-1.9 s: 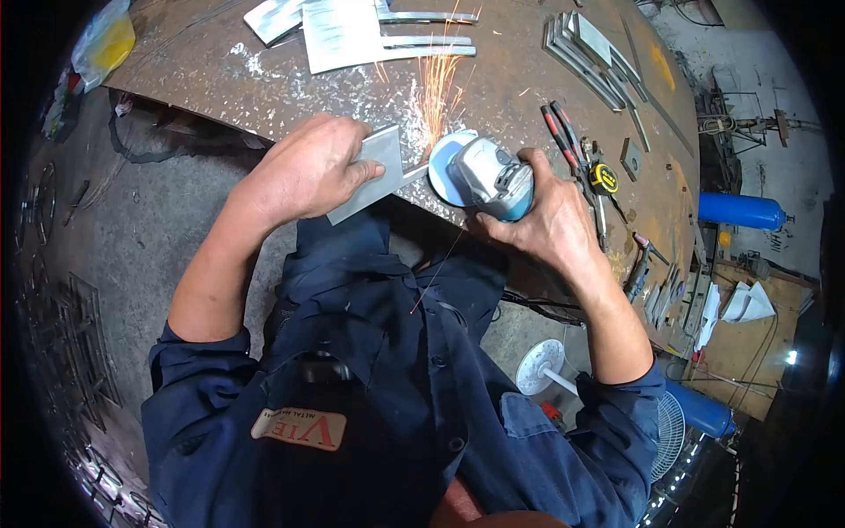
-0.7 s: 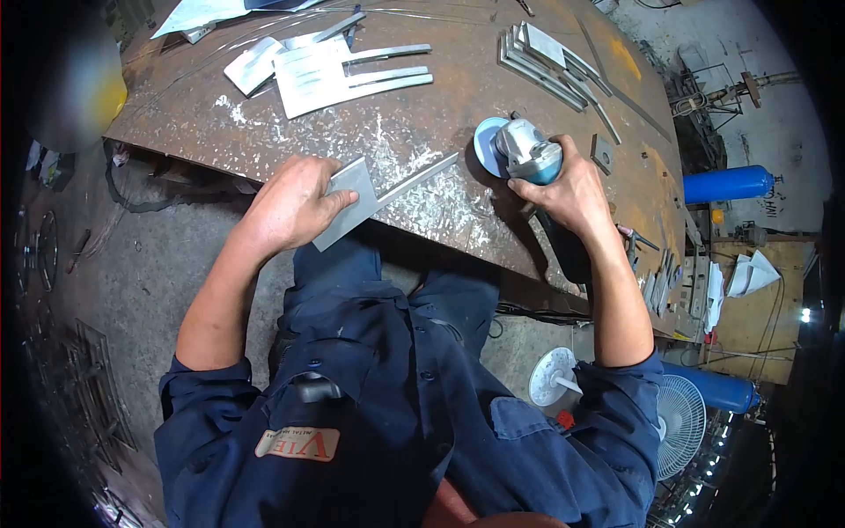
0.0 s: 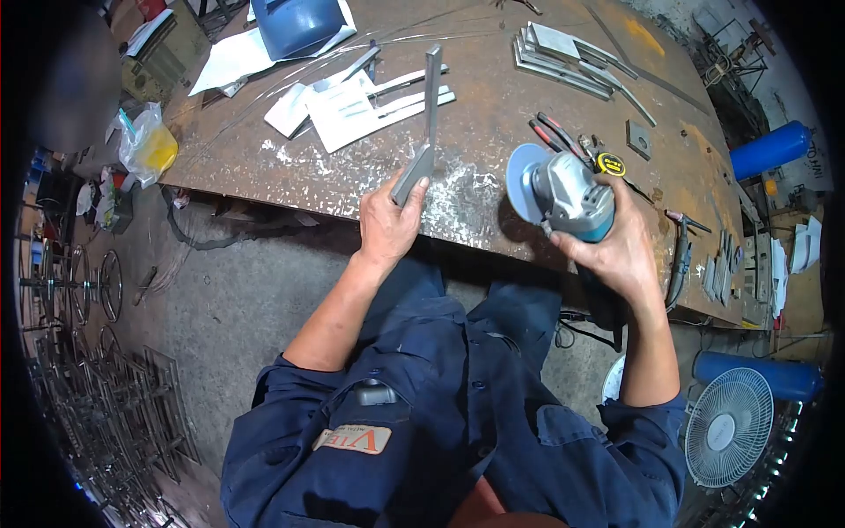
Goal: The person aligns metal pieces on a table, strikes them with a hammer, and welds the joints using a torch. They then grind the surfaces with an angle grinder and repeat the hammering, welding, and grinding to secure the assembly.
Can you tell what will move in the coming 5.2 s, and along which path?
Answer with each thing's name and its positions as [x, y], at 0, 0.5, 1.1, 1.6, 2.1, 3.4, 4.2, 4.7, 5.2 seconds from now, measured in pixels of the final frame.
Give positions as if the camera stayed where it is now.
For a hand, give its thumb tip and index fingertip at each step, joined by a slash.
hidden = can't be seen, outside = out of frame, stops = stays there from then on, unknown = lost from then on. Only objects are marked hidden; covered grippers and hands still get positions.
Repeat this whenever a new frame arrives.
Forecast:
teal angle grinder: [576, 201] [469, 246] [466, 226] [469, 207] [471, 198] [470, 201] [474, 198] [472, 205] [464, 218]
steel plate with narrow arm: [417, 172] [418, 173] [423, 165] [427, 157] [430, 151] [426, 152] [428, 152] [425, 158] [423, 164]
left hand: [424, 182]/[417, 167] [429, 191]/[421, 181] [435, 201]/[421, 175] stops
right hand: [556, 238]/[595, 179] [465, 292]/[490, 210] [462, 274]/[486, 193] [467, 256]/[488, 175] [469, 243]/[491, 166] [467, 245]/[485, 168] [473, 245]/[490, 169] [470, 249]/[489, 169] [463, 257]/[482, 177]

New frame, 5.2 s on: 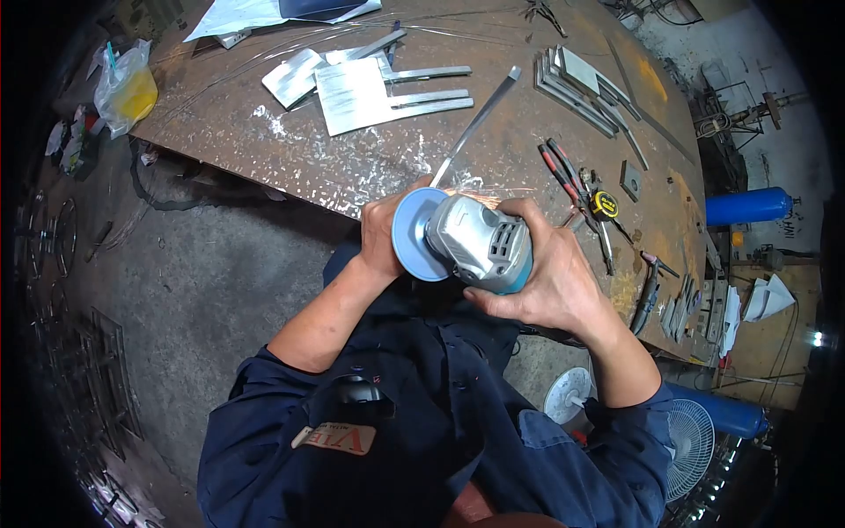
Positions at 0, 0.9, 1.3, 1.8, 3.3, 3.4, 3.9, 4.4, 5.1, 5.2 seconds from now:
teal angle grinder: [483, 246] [566, 246] [601, 283] [609, 297] [585, 267] [584, 266] [570, 267] [565, 267] [557, 266] [554, 267]
steel plate with narrow arm: [441, 174] [430, 175] [450, 178] [432, 234] [500, 232] [500, 232] [496, 232] [494, 232] stops
left hand: [447, 220]/[443, 185] [448, 214]/[411, 146] [432, 153]/[418, 105] [411, 222]/[423, 214] [508, 295]/[480, 220] [507, 294]/[479, 219] [510, 297]/[482, 216] [510, 300]/[480, 220] [503, 294]/[487, 217] [503, 295]/[487, 219]
right hand: [478, 287]/[507, 206] [542, 283]/[580, 227] [575, 306]/[609, 266] [584, 317]/[618, 280] [568, 295]/[607, 255] [567, 295]/[605, 252] [558, 298]/[596, 251] [553, 299]/[587, 252] [548, 298]/[584, 246] [546, 299]/[581, 248]

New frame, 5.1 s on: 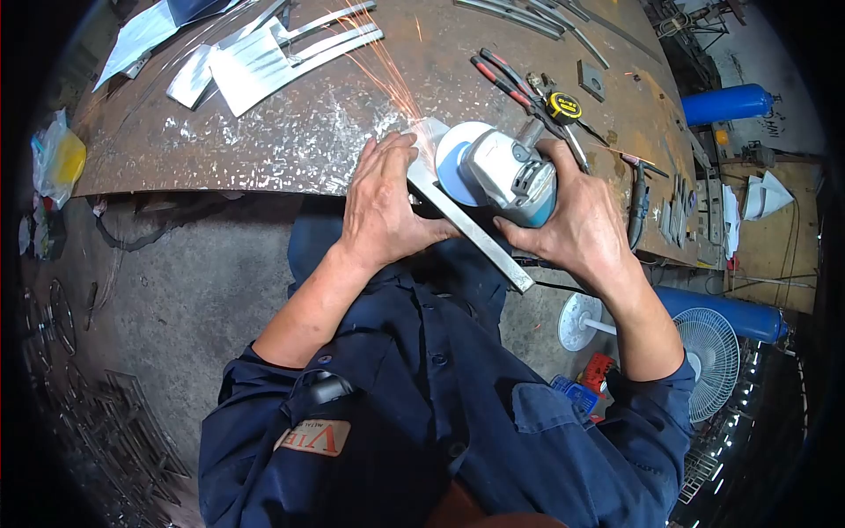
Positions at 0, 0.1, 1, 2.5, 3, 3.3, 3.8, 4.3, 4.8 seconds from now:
teal angle grinder: [512, 180] [508, 181] [500, 177] [551, 159] [538, 168] [534, 173] [541, 167] [565, 155] [618, 255]
left hand: [461, 228]/[415, 145] [461, 229]/[417, 147] [467, 227]/[418, 151] [452, 227]/[411, 152] [459, 229]/[411, 150] [458, 231]/[412, 151] [455, 227]/[411, 151] [449, 210]/[410, 146] [427, 166]/[409, 137]
right hand: [510, 220]/[540, 150] [509, 222]/[538, 153] [509, 219]/[534, 151] [549, 195]/[581, 141] [540, 204]/[568, 150] [536, 210]/[563, 152] [541, 203]/[570, 149] [559, 193]/[597, 141] [653, 255]/[625, 222]

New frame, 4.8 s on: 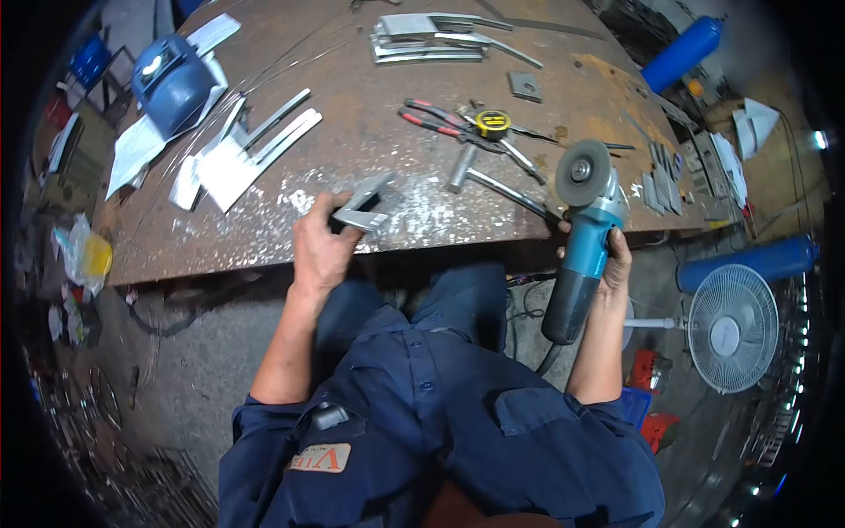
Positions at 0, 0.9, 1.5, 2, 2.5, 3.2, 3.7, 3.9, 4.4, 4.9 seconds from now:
teal angle grinder: [588, 244] [582, 162] [578, 149] [566, 127] [569, 136] stops
steel plate with narrow arm: [362, 202] [346, 177] [329, 178] [380, 192] [361, 189] [328, 223] [310, 215] [310, 217] [305, 212] [299, 204]
steel plate with narrow arm: hidden hidden hidden hidden hidden [665, 187] [694, 214] [686, 213] [398, 228] [319, 218]
left hand: [366, 219]/[348, 199] [340, 194]/[336, 192] [334, 194]/[331, 195] [359, 212]/[371, 155] [370, 229]/[346, 162] [317, 231]/[297, 212] [292, 211]/[284, 199] [289, 219]/[287, 205] [276, 218]/[285, 204] [306, 235]/[287, 202]
right hand: [615, 230]/[580, 208] [612, 151]/[565, 145] [581, 170]/[578, 163] [572, 169]/[591, 150] [603, 178]/[618, 170] [676, 201]/[681, 193] [709, 223]/[704, 217] [703, 219]/[702, 211] [426, 233]/[441, 222] [365, 221]/[359, 203]

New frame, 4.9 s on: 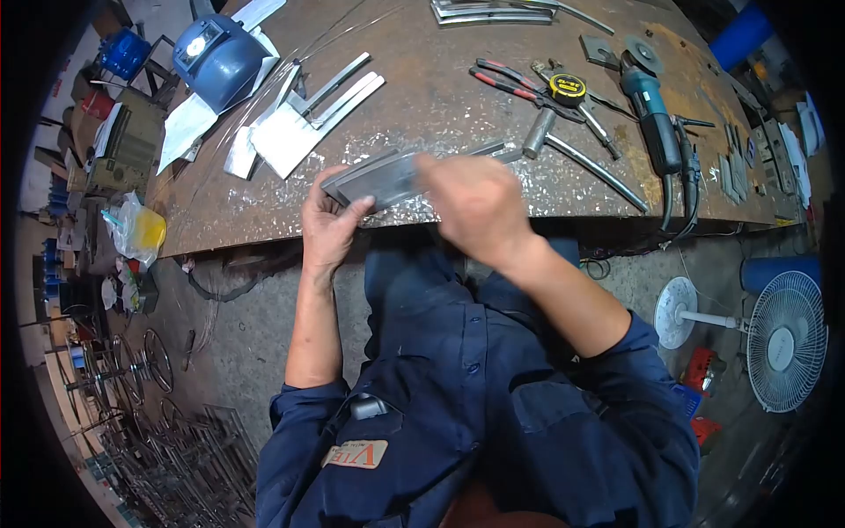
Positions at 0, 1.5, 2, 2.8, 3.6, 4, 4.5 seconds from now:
steel plate with narrow arm: [363, 169] [384, 177] [383, 176] [391, 173] [387, 176] stops
steel plate with narrow arm: [385, 183] [400, 185] stops
black welding torch with pink nozzle: [687, 156] [687, 156] [687, 156] [682, 129] [754, 154] [531, 164] [499, 181]
left hand: [371, 202]/[350, 167] [390, 187]/[372, 177] [392, 185]/[375, 180] stops
right hand: [437, 188]/[430, 168] [543, 167]/[532, 167] [465, 199]/[466, 152] [648, 143]/[655, 124] [722, 189]/[759, 155] [546, 221]/[555, 131] [513, 241]/[523, 160]

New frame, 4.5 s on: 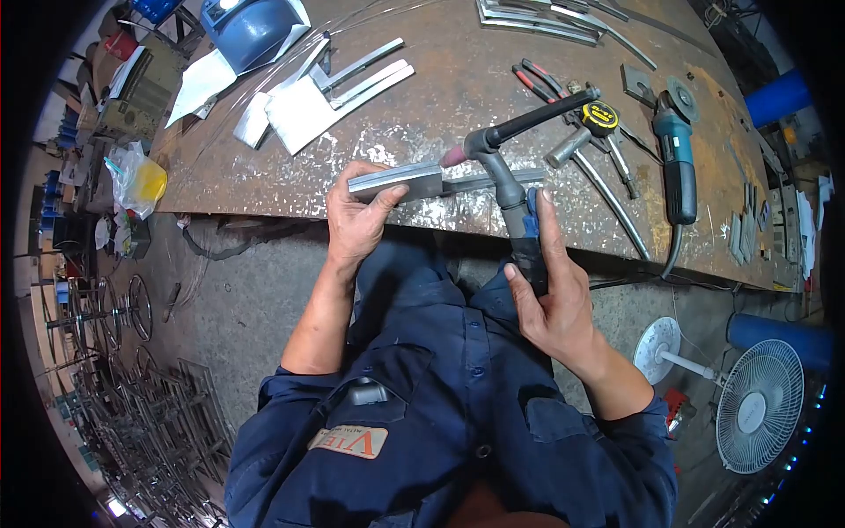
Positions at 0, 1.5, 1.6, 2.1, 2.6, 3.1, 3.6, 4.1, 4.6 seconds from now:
black welding torch with pink nozzle: [512, 202] [524, 194] [581, 189] [743, 236] [705, 203] stops
steel T-shaped hammer: [595, 181] [595, 181] [595, 181] [595, 181] [587, 170] [507, 122] [500, 111] [476, 122] [470, 157]
right hand: [515, 270]/[544, 193] [532, 263]/[571, 180] [575, 261]/[628, 181] [726, 264]/[753, 234] [610, 184]/[618, 165] [520, 156]/[509, 114] [486, 149]/[471, 109] [493, 156]/[483, 131] [492, 176]/[474, 139]

